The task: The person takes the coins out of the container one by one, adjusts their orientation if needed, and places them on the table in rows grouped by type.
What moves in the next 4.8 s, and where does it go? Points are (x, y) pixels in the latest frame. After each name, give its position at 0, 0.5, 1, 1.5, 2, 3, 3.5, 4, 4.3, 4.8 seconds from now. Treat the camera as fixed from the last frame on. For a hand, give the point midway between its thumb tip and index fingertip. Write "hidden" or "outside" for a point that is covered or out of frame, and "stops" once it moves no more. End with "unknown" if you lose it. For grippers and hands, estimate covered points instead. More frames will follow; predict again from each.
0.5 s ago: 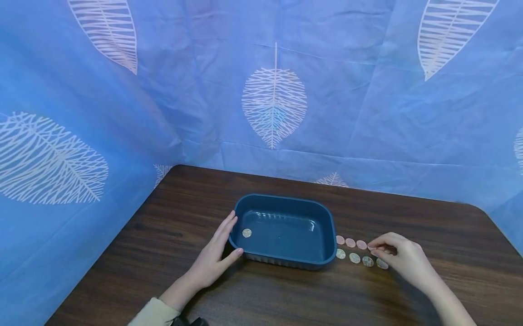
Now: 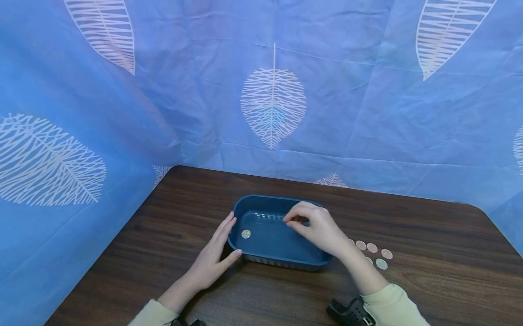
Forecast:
gold coin: (246, 234) (246, 234) (248, 236) (250, 238) (253, 238) (254, 241) (250, 237) (252, 226) (269, 221) (338, 224)
teal plastic container: (281, 234) (281, 234) (285, 225) (286, 223) (285, 223) (284, 223) (284, 223) (281, 228) stops
right hand: (292, 225) (247, 242) (246, 239) (252, 239) (257, 240) (256, 244) (254, 238) (255, 231) (274, 224) (344, 225)

